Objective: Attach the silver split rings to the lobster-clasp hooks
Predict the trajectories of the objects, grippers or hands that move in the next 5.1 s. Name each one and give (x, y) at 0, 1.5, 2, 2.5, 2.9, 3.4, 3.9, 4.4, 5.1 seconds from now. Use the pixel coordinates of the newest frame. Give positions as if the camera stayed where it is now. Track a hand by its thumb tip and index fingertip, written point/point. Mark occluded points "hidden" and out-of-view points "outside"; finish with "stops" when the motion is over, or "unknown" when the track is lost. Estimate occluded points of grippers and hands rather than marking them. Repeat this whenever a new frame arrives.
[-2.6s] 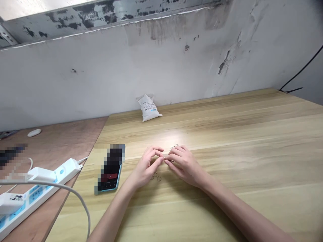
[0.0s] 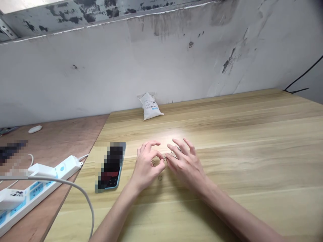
bunch of silver split rings: (154, 174) (154, 174) (154, 178) (156, 154) (155, 158) (152, 153) stops
left hand: (161, 160)/(162, 163) (149, 161)/(150, 165) (165, 172)/(161, 154) (161, 151)/(161, 143) (157, 153)/(159, 152) (159, 150)/(160, 151) (157, 153)/(160, 150) (158, 153)/(158, 155) (160, 153)/(162, 151)
right hand: (170, 156)/(168, 158) (180, 146)/(177, 147) (169, 159)/(163, 149) (174, 154)/(168, 145) (171, 152)/(172, 154) (171, 152)/(170, 154) (170, 152)/(169, 153) (170, 152)/(169, 154) (165, 152)/(164, 154)

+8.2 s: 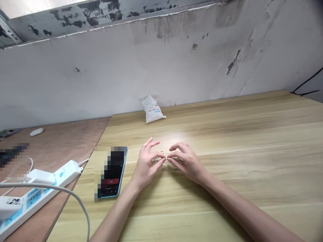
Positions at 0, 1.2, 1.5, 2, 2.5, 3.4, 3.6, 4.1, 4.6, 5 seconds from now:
silver split ring: (165, 159) (165, 155) (167, 158) (165, 157) (165, 160) (178, 140) (178, 144) (177, 148) (177, 148) hidden
silver lobster-clasp hook: (167, 159) (167, 154) (169, 158) hidden hidden (181, 140) (181, 144) hidden hidden hidden
left hand: (163, 158)/(165, 159) (162, 157)/(164, 159) (165, 159)/(168, 161) (164, 157)/(166, 158) (164, 162)/(166, 160) (159, 156)/(161, 149) (161, 158)/(163, 152) (159, 157)/(161, 157) stops
right hand: (170, 158)/(168, 158) (170, 158)/(167, 153) (168, 158)/(165, 156) (169, 159)/(165, 158) (171, 160)/(162, 157) (182, 142)/(181, 144) (182, 143)/(181, 143) (178, 156)/(181, 160) (177, 156)/(181, 162) (174, 153)/(174, 156)

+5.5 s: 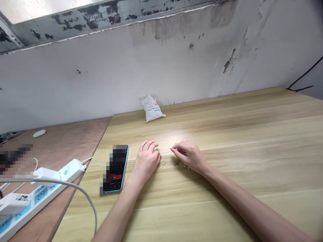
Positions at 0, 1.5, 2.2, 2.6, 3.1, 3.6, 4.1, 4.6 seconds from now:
silver split ring: hidden (160, 154) (164, 152) (165, 151) (164, 154) (166, 152) stops
silver lobster-clasp hook: (172, 149) (168, 155) (168, 152) (168, 151) (167, 154) (168, 151) (168, 149) (165, 157)
left hand: (159, 152)/(159, 156) (158, 155)/(159, 158) (161, 152)/(161, 156) (162, 152)/(162, 155) (163, 153)/(162, 158) (164, 154)/(166, 154) (163, 152)/(166, 152) (162, 156)/(162, 161)
right hand: (173, 149)/(172, 152) (172, 153)/(174, 157) (172, 152)/(171, 154) (172, 152)/(170, 153) (171, 153)/(170, 157) (172, 150)/(170, 152) (173, 150)/(171, 151) (169, 155)/(168, 159)

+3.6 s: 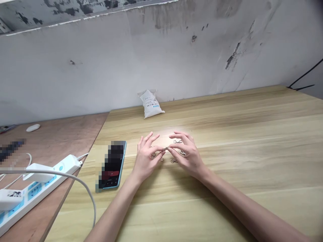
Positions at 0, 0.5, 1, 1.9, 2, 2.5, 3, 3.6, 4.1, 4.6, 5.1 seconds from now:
silver lobster-clasp hook: (167, 149) (167, 146) (163, 154) (168, 147) (168, 147) (167, 148) (170, 142) stops
left hand: (163, 151)/(165, 151) (162, 149)/(164, 149) (160, 153)/(160, 158) (165, 153)/(166, 148) (163, 150)/(165, 150) (161, 150)/(163, 152) (161, 160)/(161, 159) (164, 160)/(164, 157) (166, 154)/(167, 157) (161, 152)/(164, 155) (166, 153)/(165, 155)
right hand: (170, 147)/(169, 149) (172, 147)/(169, 148) (168, 152)/(166, 156) (171, 146)/(169, 148) (171, 147)/(169, 148) (171, 148)/(168, 150) (178, 139)/(176, 138) (182, 147)/(183, 150) (183, 146)/(187, 151) (183, 146)/(183, 148) (173, 153)/(172, 154)

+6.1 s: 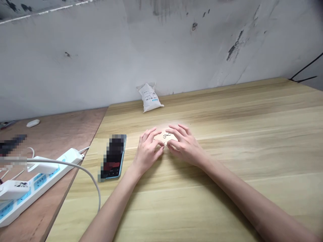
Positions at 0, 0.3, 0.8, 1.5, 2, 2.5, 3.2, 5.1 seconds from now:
left hand: (162, 145)/(163, 146) (163, 145)/(163, 147) (162, 145)/(162, 146) (163, 146)/(165, 147) (164, 144)/(164, 145) (160, 142)/(159, 143) (159, 142)/(159, 146) (145, 181)/(150, 176)
right hand: (170, 143)/(169, 146) (170, 145)/(171, 147) (168, 144)/(169, 146) (169, 143)/(170, 145) (168, 142)/(167, 143) (169, 142)/(167, 144) (169, 142)/(166, 145) (192, 144)/(192, 145)

